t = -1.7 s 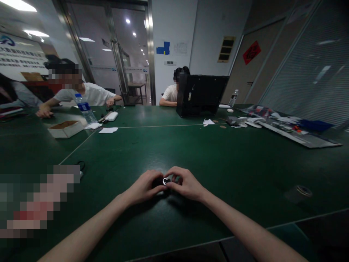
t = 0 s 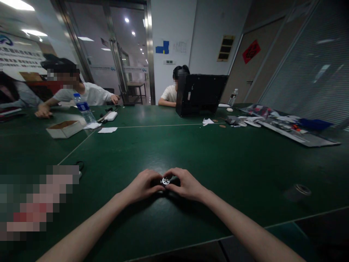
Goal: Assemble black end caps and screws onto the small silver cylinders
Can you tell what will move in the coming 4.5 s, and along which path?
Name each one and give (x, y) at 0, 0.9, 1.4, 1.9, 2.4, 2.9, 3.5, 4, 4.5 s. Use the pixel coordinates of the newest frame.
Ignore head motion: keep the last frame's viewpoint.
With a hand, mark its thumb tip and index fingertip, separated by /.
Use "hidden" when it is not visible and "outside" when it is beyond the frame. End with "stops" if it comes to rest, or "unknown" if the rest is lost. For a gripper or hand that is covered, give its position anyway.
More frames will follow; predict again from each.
short silver cylinder: (165, 182) (245, 176) (273, 173) stops
small metal screw: (175, 182) (175, 182) (175, 182) (175, 182) hidden hidden (168, 180) stops

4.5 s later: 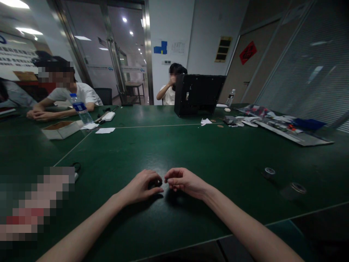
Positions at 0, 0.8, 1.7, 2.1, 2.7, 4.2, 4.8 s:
long silver cylinder: (293, 191) (293, 191) (293, 191) (293, 191) (293, 191) (207, 178) (164, 185)
small metal screw: (166, 181) (171, 188) hidden hidden hidden hidden hidden
right hand: (169, 184)/(166, 179) (173, 189)/(170, 189) (275, 167)/(270, 166) (277, 165)/(274, 164) (271, 164)/(268, 163) (209, 187)/(201, 174) (168, 197)/(157, 177)

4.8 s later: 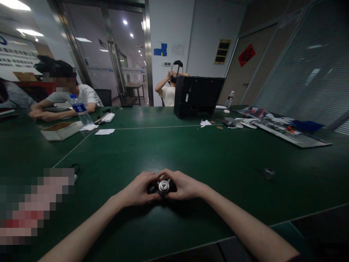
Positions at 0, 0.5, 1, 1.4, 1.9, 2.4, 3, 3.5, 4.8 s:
long silver cylinder: (164, 187) (162, 189) (160, 188) (160, 190) (158, 188) (158, 187) (160, 186) (158, 185) (161, 177)
left hand: (162, 199)/(163, 184) (164, 199)/(159, 188) (161, 196)/(162, 189) (163, 201)/(164, 187) (161, 198)/(166, 186) (162, 198)/(164, 190) (162, 196)/(165, 183) (158, 178)/(161, 174) (160, 183)/(162, 172)
right hand: (167, 199)/(157, 179) (162, 207)/(160, 183) (163, 206)/(160, 181) (164, 202)/(158, 177) (163, 191)/(157, 179) (160, 188)/(158, 187) (162, 193)/(157, 181) (164, 190)/(158, 179) (165, 174)/(160, 177)

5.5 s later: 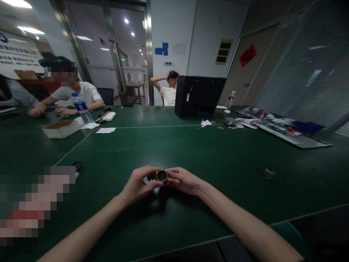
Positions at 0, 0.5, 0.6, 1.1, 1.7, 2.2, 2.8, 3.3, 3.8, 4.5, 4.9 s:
left hand: (162, 183)/(163, 172) (162, 185)/(163, 171) (162, 185)/(164, 170) (159, 183)/(161, 176) (164, 188)/(166, 182) (162, 186)/(165, 182) (161, 186)/(163, 180) (164, 188)/(165, 186) (163, 186)/(165, 185) (164, 188)/(168, 184) (163, 188)/(169, 184)
right hand: (167, 172)/(161, 176) (168, 172)/(162, 171) (168, 172)/(163, 170) (168, 174)/(164, 164) (165, 185)/(159, 172) (163, 188)/(158, 176) (161, 188)/(163, 175) (163, 189)/(161, 176) (163, 183)/(164, 175) stops

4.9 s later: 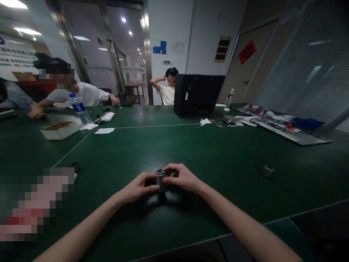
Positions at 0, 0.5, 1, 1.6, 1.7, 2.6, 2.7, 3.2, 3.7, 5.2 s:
left hand: (161, 188)/(167, 184) (161, 187)/(167, 184) (163, 184)/(167, 179) (158, 179)/(165, 178) (158, 179)/(165, 179) (155, 180)/(161, 183) (156, 181)/(163, 183) (160, 188)/(167, 179) stops
right hand: (163, 182)/(161, 176) (162, 181)/(160, 175) (160, 180)/(162, 173) (162, 178)/(161, 173) (162, 177)/(161, 173) (161, 180)/(159, 174) (162, 181)/(158, 173) (163, 184)/(159, 173) (163, 189)/(158, 177) (166, 191)/(159, 184)

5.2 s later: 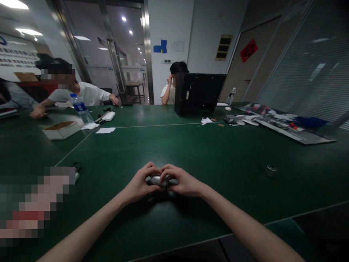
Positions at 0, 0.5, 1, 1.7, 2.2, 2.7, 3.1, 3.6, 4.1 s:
left hand: (163, 190)/(163, 179) (159, 185)/(160, 173) (162, 185)/(161, 175) (161, 178)/(164, 178) (161, 183)/(166, 179) (161, 184)/(165, 175) (164, 187)/(165, 176) (165, 192)/(163, 179) (165, 190)/(163, 179)
right hand: (167, 190)/(161, 184) (165, 190)/(160, 173) (164, 185)/(163, 167) (163, 176)/(164, 166) (161, 181)/(163, 169) (163, 181)/(162, 169) (164, 182)/(161, 169) (162, 189)/(160, 176) (162, 191)/(157, 177)

